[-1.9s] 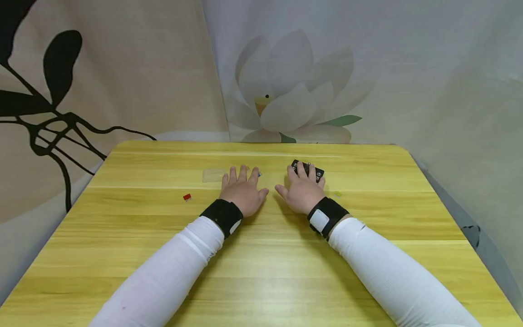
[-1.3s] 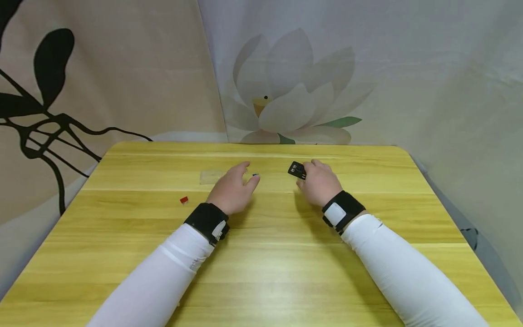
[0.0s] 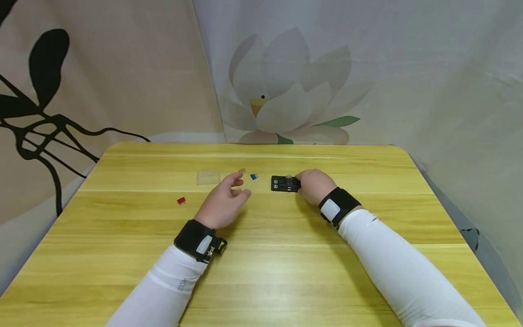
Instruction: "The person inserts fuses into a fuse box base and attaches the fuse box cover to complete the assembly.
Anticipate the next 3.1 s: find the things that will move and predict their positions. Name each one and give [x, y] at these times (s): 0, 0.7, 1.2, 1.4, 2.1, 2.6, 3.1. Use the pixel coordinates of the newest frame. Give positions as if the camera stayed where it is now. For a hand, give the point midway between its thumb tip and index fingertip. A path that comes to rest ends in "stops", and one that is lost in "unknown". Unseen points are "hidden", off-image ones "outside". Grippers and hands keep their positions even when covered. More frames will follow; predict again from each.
black fuse box base: [286, 183] [270, 200] stops
left hand: [243, 181] [256, 199] stops
right hand: [295, 186] [279, 201] [278, 202] [277, 202] [285, 195] [317, 183] [332, 190]

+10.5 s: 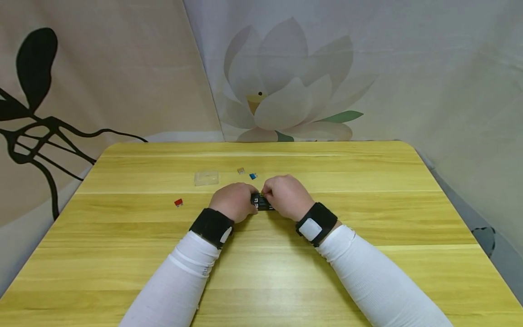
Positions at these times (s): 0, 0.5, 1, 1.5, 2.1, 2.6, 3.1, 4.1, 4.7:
right hand: [261, 196] [261, 197] [262, 198] [262, 199] [262, 199] [262, 199] [264, 200] [264, 207] [280, 206]

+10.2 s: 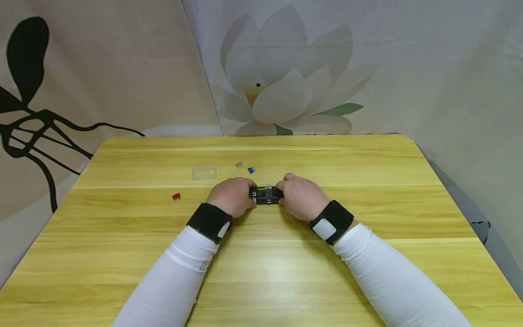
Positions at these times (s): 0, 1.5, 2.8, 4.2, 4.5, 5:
right hand: [276, 197] [276, 197] [276, 191] [248, 172] [251, 170] [253, 168]

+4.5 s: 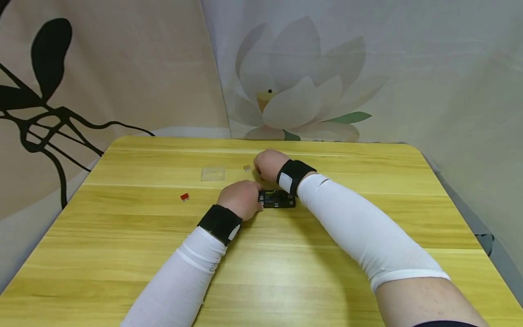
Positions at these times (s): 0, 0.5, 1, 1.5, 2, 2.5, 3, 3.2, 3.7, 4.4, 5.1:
blue blade fuse: [261, 174] [266, 174] [277, 180] [281, 192] [281, 192] hidden hidden hidden hidden [283, 193] [283, 193]
right hand: [259, 174] [262, 172] [274, 180] [277, 193] [278, 193] [278, 194] [279, 197] [278, 196] [279, 195] [285, 202] [285, 202]

